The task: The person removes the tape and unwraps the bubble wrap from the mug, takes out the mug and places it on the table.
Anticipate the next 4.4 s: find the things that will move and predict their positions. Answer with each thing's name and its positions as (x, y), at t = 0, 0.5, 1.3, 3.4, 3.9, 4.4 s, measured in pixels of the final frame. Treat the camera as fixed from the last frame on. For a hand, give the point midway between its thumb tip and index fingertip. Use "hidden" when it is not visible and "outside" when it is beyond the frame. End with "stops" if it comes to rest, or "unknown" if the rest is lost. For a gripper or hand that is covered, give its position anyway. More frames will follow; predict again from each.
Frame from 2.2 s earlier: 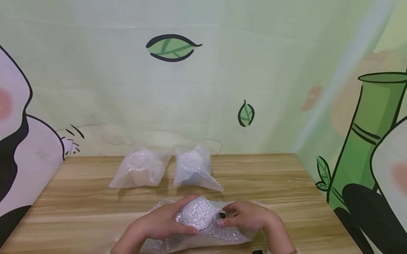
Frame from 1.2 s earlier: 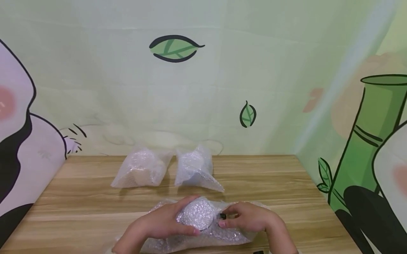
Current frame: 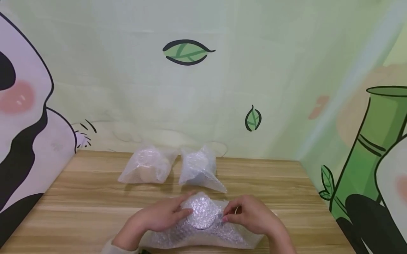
left hand: (195, 194) (185, 199) (181, 221) (183, 237) unknown
right hand: (219, 212) (220, 213) (222, 234) (222, 222) (220, 227) (221, 231)

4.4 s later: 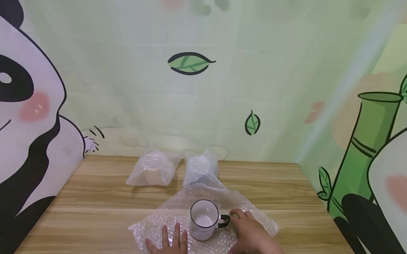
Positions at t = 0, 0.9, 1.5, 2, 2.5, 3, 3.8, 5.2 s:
right hand: (223, 230) (227, 238) (229, 240) (231, 236) (222, 224) (219, 219) stops

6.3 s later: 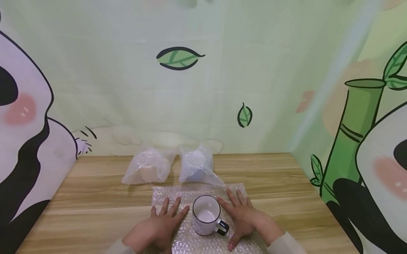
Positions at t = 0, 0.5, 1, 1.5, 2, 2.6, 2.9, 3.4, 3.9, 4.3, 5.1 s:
white mug with black rim and handle: (207, 215) (207, 215) (207, 215) (207, 215) (207, 215) (207, 215) (207, 215) (206, 214) (207, 214) (205, 213) (212, 205)
left hand: (181, 223) (184, 228) (186, 231) unknown
right hand: (219, 214) (223, 226) (221, 226) (221, 225) (221, 225) (225, 224) (221, 215) (209, 213) (206, 214) (207, 211) (217, 203)

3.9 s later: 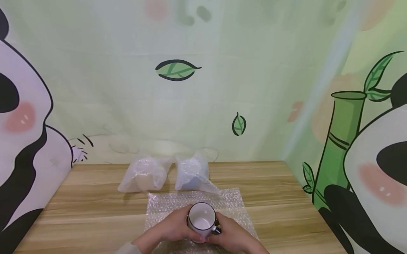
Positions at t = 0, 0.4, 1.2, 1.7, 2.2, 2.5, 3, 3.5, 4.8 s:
white mug with black rim and handle: (202, 221) (201, 220) (208, 212) (220, 198) (229, 185) (234, 177) (242, 167) stops
left hand: (202, 217) (201, 215) (208, 206) (220, 194) (225, 180) (229, 174) (236, 163) stops
right hand: (201, 220) (203, 218) (213, 209) (225, 196) (234, 182) (238, 175) (244, 165) (247, 163) (247, 167)

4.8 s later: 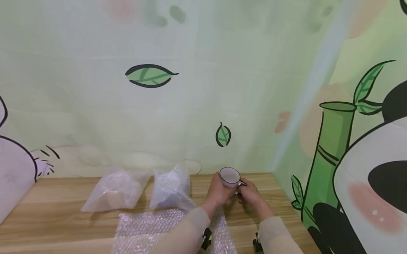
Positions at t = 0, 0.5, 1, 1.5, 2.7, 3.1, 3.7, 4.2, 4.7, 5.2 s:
bubble-wrapped bluish item: (171, 189) (171, 189) (171, 189) (171, 189) (174, 189) (172, 185) (172, 186) (171, 196) (169, 212) (170, 235)
left hand: (223, 177) (216, 171) (202, 160) (171, 165) (164, 175) (162, 172) (165, 174) (167, 183) (164, 198) (163, 222)
right hand: (233, 179) (236, 172) (224, 167) (195, 175) (184, 176) (182, 172) (183, 173) (180, 182) (180, 196) (181, 217)

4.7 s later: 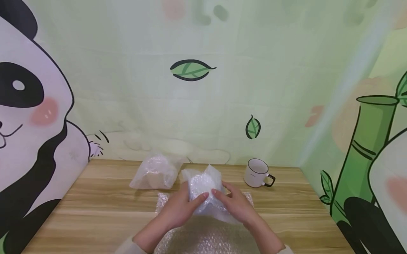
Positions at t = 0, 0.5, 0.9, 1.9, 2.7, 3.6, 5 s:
bubble-wrapped bluish item: (205, 192) (207, 210) (207, 216) (211, 219) (210, 214) (210, 211) (219, 214)
left hand: (199, 181) (199, 200) (198, 209) (201, 213) (199, 206) (208, 214) (206, 209)
right hand: (213, 181) (213, 198) (214, 206) (218, 210) (218, 204) (204, 210) (212, 209)

